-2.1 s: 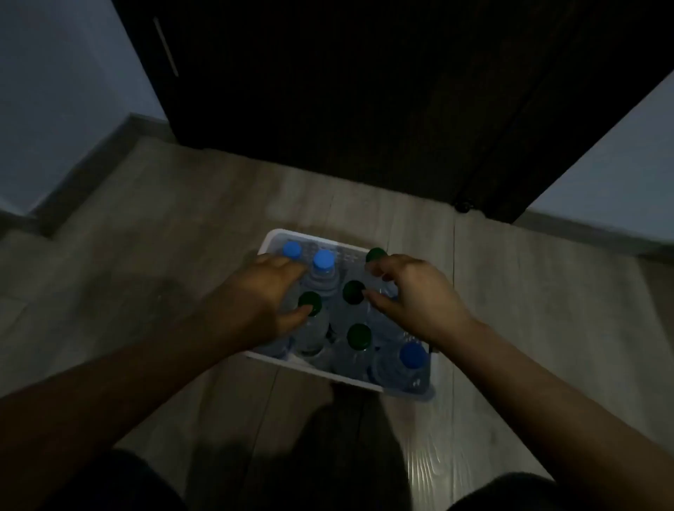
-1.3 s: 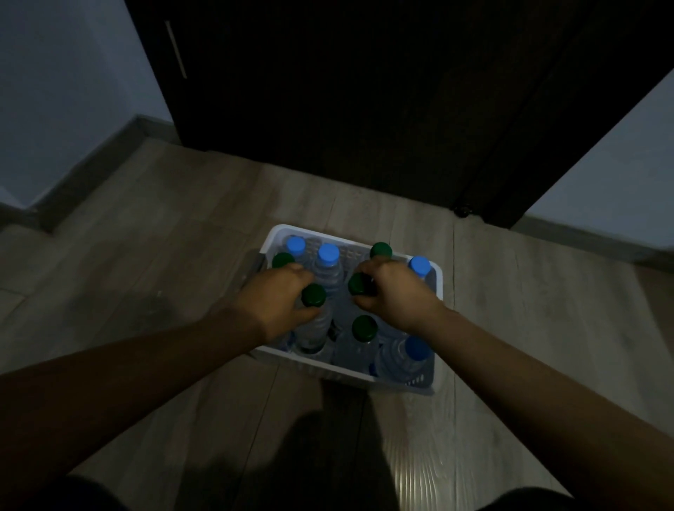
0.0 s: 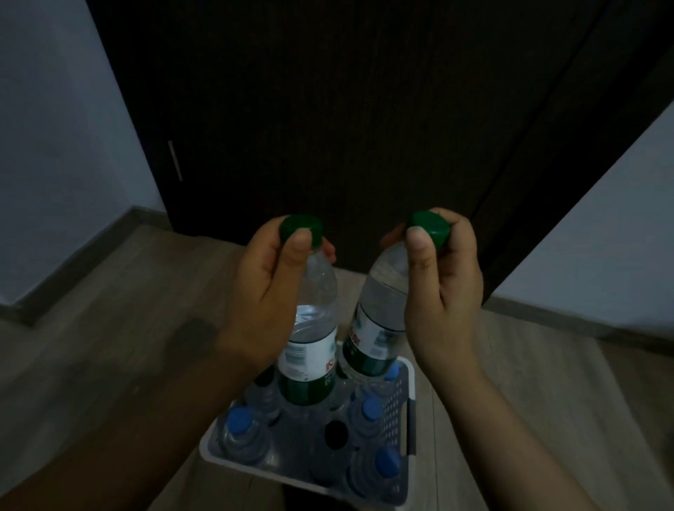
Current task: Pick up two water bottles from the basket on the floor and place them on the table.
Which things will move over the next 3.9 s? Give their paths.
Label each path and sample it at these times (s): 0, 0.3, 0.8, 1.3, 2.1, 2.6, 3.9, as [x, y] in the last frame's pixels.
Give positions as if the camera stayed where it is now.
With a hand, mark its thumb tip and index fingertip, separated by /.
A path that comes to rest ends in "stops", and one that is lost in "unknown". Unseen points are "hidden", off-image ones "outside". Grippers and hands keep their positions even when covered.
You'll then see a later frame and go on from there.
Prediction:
green-capped water bottle: [307, 321] [342, 250] hidden hidden hidden hidden hidden
green-capped water bottle: [383, 306] [425, 229] hidden hidden hidden hidden hidden
left hand: [301, 230]/[323, 239] [332, 137]/[356, 156] unknown
right hand: [415, 228]/[409, 223] [469, 117]/[444, 130] unknown

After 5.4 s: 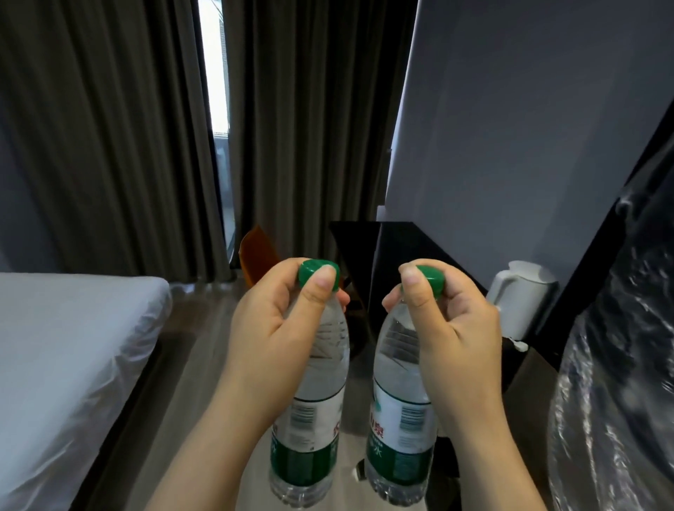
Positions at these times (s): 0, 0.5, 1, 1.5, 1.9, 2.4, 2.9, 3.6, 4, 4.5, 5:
green-capped water bottle: [312, 390] [291, 260] [317, 213] [331, 199] [343, 199] [368, 212] [374, 228] stops
green-capped water bottle: [404, 392] [337, 250] [349, 203] [353, 193] [357, 193] [384, 206] [389, 223] [392, 226] [394, 226] [395, 229] [395, 232]
left hand: [329, 268]/[341, 289] [292, 183]/[302, 197] [323, 158]/[327, 167] [335, 158]/[339, 163] [348, 163]/[350, 167] [374, 187]/[373, 185] [380, 205]/[379, 205] stops
right hand: [410, 268]/[395, 279] [342, 181]/[338, 188] [352, 157]/[350, 163] [355, 157]/[354, 161] [358, 165]/[361, 166] [383, 183]/[386, 185] [389, 203]/[392, 205] [391, 206]/[395, 209] [394, 208]/[398, 209] [395, 211]/[399, 213] [397, 218]/[406, 217]

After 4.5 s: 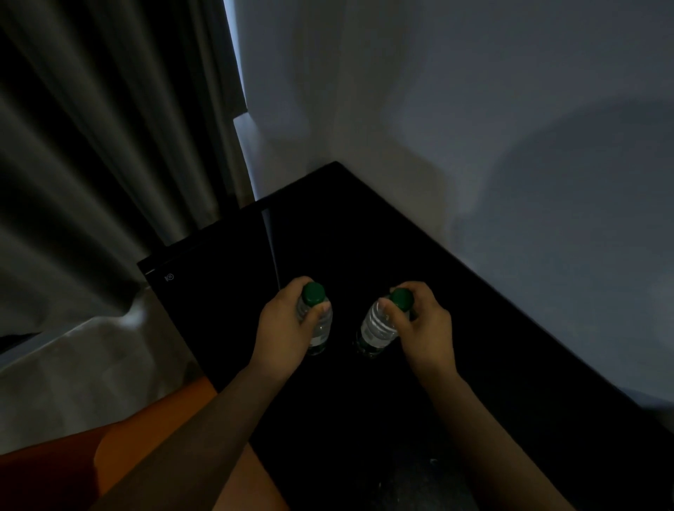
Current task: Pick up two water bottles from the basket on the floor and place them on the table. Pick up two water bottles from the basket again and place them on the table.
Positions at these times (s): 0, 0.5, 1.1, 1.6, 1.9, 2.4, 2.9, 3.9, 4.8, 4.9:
left hand: [324, 297]/[317, 281] [326, 302]/[317, 287] [328, 363]/[328, 316] outside outside unknown
right hand: [384, 299]/[395, 293] [401, 323]/[418, 295] [419, 435]/[423, 403] outside outside unknown

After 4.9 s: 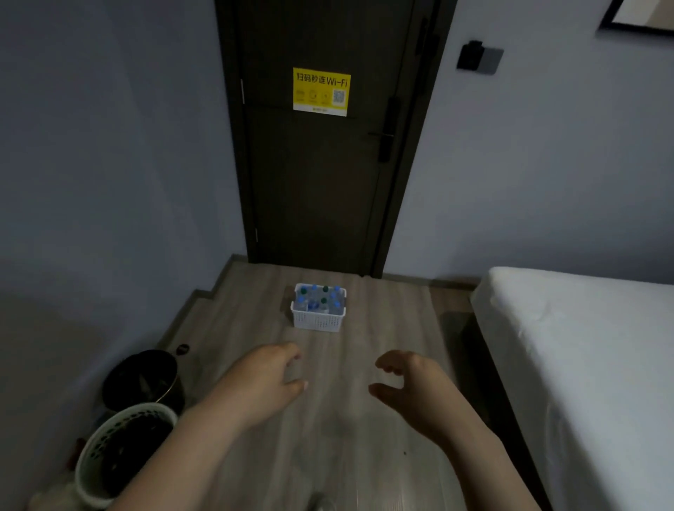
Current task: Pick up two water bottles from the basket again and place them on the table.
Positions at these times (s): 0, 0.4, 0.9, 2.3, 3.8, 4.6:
green-capped water bottle: [302, 298] [302, 298] [302, 298] [302, 298] [304, 295] [304, 249]
green-capped water bottle: [324, 294] [324, 294] [324, 294] [324, 294] [322, 290] [323, 242]
left hand: [310, 377]/[305, 352] [325, 261]/[321, 251] [315, 213]/[314, 210] [310, 258]/[307, 263] [306, 292]/[305, 288] [308, 243]/[305, 242]
right hand: [367, 386]/[372, 360] [363, 271]/[364, 259] [349, 223]/[349, 218] [330, 259]/[330, 258] [323, 287]/[323, 285] [325, 238]/[326, 237]

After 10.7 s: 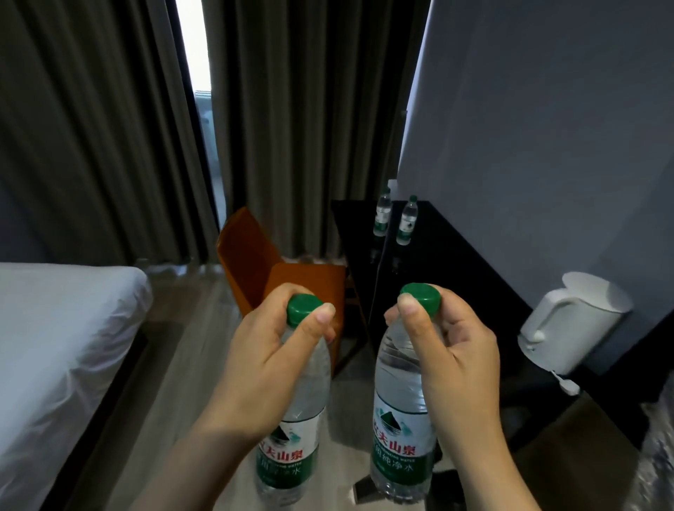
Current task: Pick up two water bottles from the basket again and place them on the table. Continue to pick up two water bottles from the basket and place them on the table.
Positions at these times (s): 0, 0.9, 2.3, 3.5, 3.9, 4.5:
green-capped water bottle: [294, 406] [299, 197] [373, 200] [371, 206] stops
green-capped water bottle: [404, 398] [331, 201] [391, 198] [386, 210] stops
left hand: [327, 305]/[329, 325] [315, 172]/[315, 184] [381, 193]/[379, 194] [379, 201]/[376, 200] stops
right hand: [410, 296]/[395, 303] [340, 180]/[344, 182] [392, 191]/[396, 194] [390, 206]/[395, 205] [387, 206]/[391, 203] [385, 234]/[393, 234]

